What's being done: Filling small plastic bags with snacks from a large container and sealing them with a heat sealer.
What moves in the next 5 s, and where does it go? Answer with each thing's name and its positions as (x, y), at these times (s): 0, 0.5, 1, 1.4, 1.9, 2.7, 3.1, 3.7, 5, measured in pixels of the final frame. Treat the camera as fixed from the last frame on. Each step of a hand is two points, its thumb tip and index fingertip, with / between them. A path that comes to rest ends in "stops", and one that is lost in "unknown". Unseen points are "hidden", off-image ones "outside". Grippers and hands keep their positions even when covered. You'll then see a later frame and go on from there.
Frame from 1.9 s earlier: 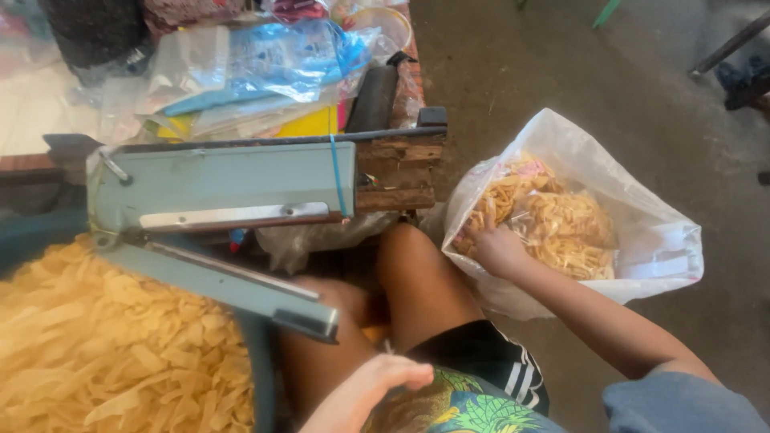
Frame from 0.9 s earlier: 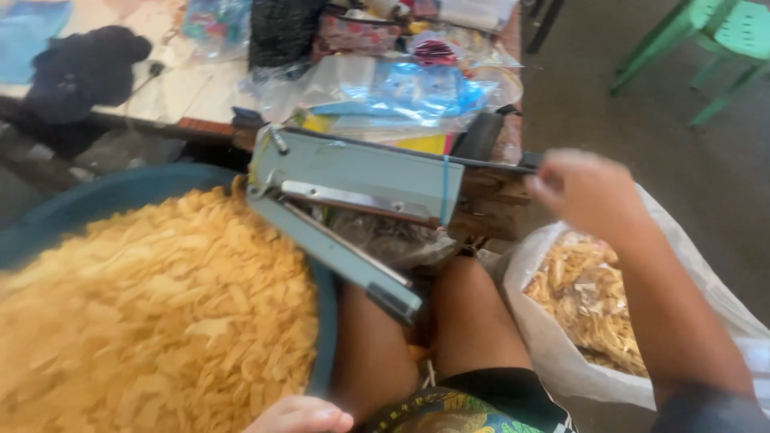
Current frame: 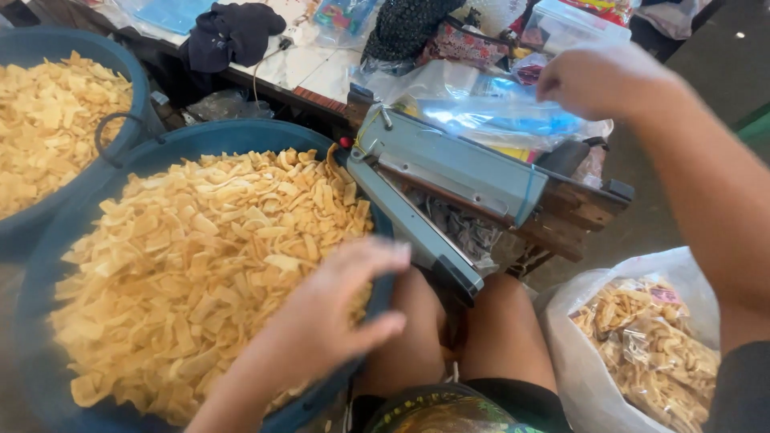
small clear plastic bag: (505, 99) (393, 160) (233, 271) (148, 306) outside (155, 297) (175, 275) (177, 276) (197, 271)
handful of yellow chips: hidden hidden hidden hidden hidden (240, 246) (249, 203) (208, 236) (163, 258)
left hand: (398, 323)/(412, 260) (296, 157)/(293, 149) (101, 271)/(130, 303) (86, 376)/(47, 357) (22, 353)/outside (186, 324)/(185, 312) (201, 298)/(201, 309) (218, 289)/(198, 251) (191, 271)/(180, 231)
right hand: (563, 93)/(550, 99) (441, 120)/(437, 133) (246, 249)/(254, 241) (158, 249)/(168, 256) (206, 376)/(151, 352) (254, 281)/(228, 252) (228, 243)/(227, 191) (167, 255)/(195, 209) (186, 253)/(171, 268)

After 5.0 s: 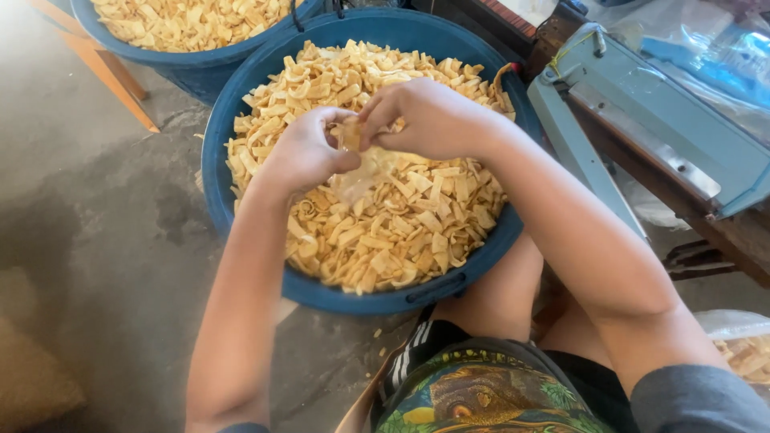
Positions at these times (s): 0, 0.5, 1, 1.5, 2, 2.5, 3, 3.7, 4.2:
small clear plastic bag: (362, 166) (333, 125) (350, 169) (328, 133) (335, 130) (338, 124) (345, 121) (334, 144) (258, 92)
handful of yellow chips: (356, 138) (335, 121) (355, 164) hidden hidden hidden hidden hidden hidden
handful of yellow chips: hidden hidden (404, 90) (327, 99) (334, 94) (335, 90) (343, 80) hidden hidden
left hand: (362, 163)/(357, 122) (323, 149)/(316, 93) (339, 181)/(345, 143) (321, 146)/(329, 99) (332, 136)/(337, 85) (343, 132)/(343, 74) (326, 132)/(333, 69) (320, 132)/(318, 79) (234, 80)/(215, 32)
right hand: (377, 140)/(358, 150) (414, 241)/(399, 161) (384, 109)/(383, 64) (347, 119)/(312, 87) (372, 124)/(329, 97) (357, 125)/(340, 103) (364, 89)/(346, 60) (345, 118)/(345, 120) (376, 275)/(330, 222)

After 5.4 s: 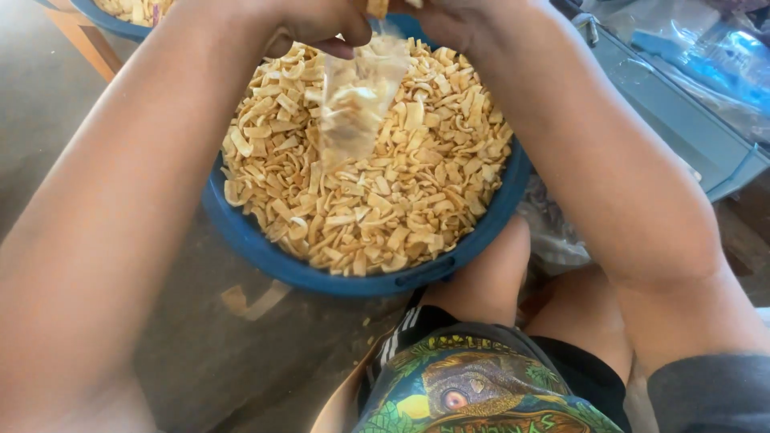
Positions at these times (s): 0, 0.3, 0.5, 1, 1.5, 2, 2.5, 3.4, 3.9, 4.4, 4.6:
small clear plastic bag: (357, 99) (349, 104) (348, 109) (350, 101) (351, 108) (353, 100) (360, 92) (473, 118) (442, 172) (447, 190) (438, 216)
handful of yellow chips: hidden (358, 28) (355, 64) hidden hidden hidden hidden hidden hidden hidden hidden
handful of yellow chips: hidden hidden hidden hidden (431, 90) (363, 52) hidden hidden hidden hidden hidden
left hand: (352, 48)/(354, 49) (326, 85)/(331, 48) (327, 88)/(329, 58) (332, 72)/(338, 39) (331, 77)/(336, 45) (331, 81)/(338, 41) (368, 165)/(308, 74) (427, 213)/(409, 170) (409, 222)/(397, 192) (445, 239)/(429, 189) (441, 248)/(424, 172)

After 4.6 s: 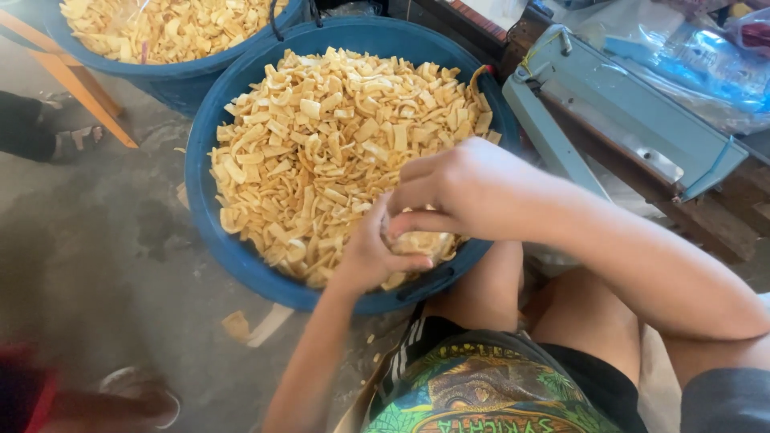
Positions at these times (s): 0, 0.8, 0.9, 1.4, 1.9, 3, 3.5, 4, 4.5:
small clear plastic bag: (419, 238) (377, 210) (379, 213) (394, 218) (396, 223) stops
handful of yellow chips: hidden hidden hidden (452, 176) (398, 186) hidden hidden hidden hidden
handful of yellow chips: hidden hidden hidden hidden hidden (464, 178) (386, 200) hidden hidden
left hand: (428, 267)/(404, 193) (411, 266)/(368, 208) (413, 265)/(363, 195) (415, 268)/(376, 197) (419, 266)/(379, 189) (421, 276)/(376, 191) (413, 262)/(381, 193) (416, 258)/(386, 199) (426, 271)/(385, 186)
right hand: (406, 217)/(416, 209) (443, 229)/(432, 187) (417, 258)/(421, 212) (440, 194)/(446, 161) (438, 203)/(383, 167) (466, 189)/(453, 172) (414, 226)/(373, 193) (397, 203)/(367, 215) (402, 244)/(382, 226)

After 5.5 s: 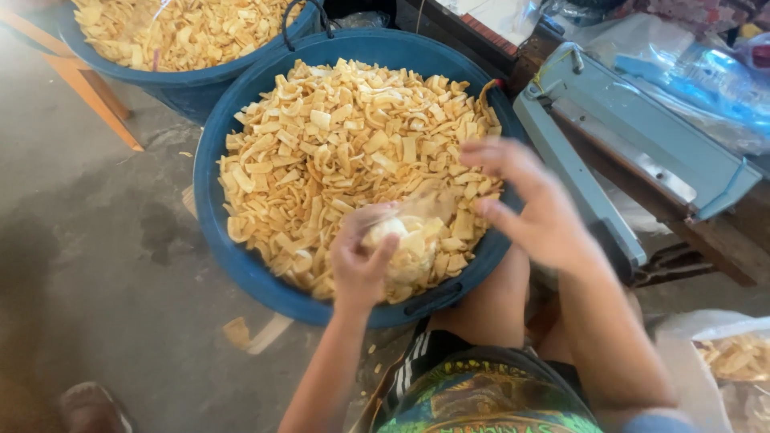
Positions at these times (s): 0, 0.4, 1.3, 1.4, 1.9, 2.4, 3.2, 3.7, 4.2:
small clear plastic bag: (409, 238) (416, 253) (425, 246) (426, 243) (429, 245) (418, 235) (386, 260) (422, 238) (421, 224)
left hand: (398, 232)/(386, 210) (408, 233)/(401, 228) (404, 226)/(390, 226) (404, 223)/(387, 217) (421, 232)/(413, 222) (450, 275)/(403, 224) (412, 299)/(400, 270) (439, 279)/(415, 220) (441, 269)/(413, 221)
right hand: (474, 205)/(460, 159) (437, 233)/(430, 223) (468, 201)/(466, 205) (463, 198)/(462, 205) (458, 196)/(458, 199) (431, 198)/(452, 187) (765, 89)/(766, 79) (760, 77)/(760, 72) unknown

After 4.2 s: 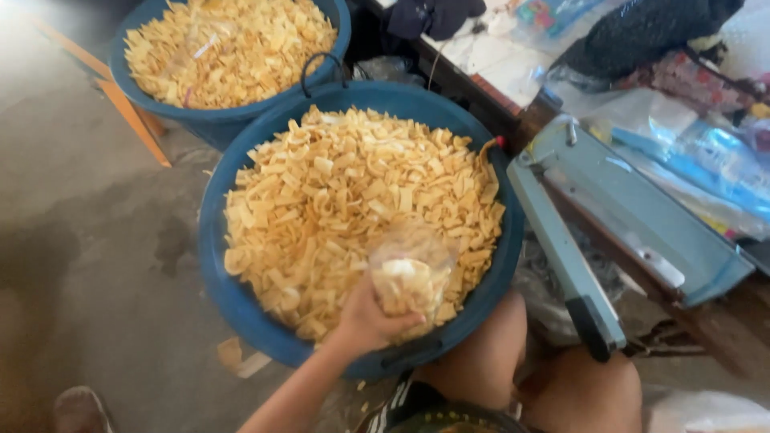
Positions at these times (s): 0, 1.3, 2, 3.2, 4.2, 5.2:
small clear plastic bag: (410, 275) (394, 305) (412, 313) (726, 349) (583, 234) (577, 238)
small pink paper label: hidden (397, 313) (405, 327) (732, 353) (575, 241) (570, 242)
left hand: (423, 324)/(404, 270) (411, 331)/(397, 275) (402, 308)/(390, 299) (695, 289)/(692, 291) (559, 197)/(559, 190) (569, 188)/(625, 221)

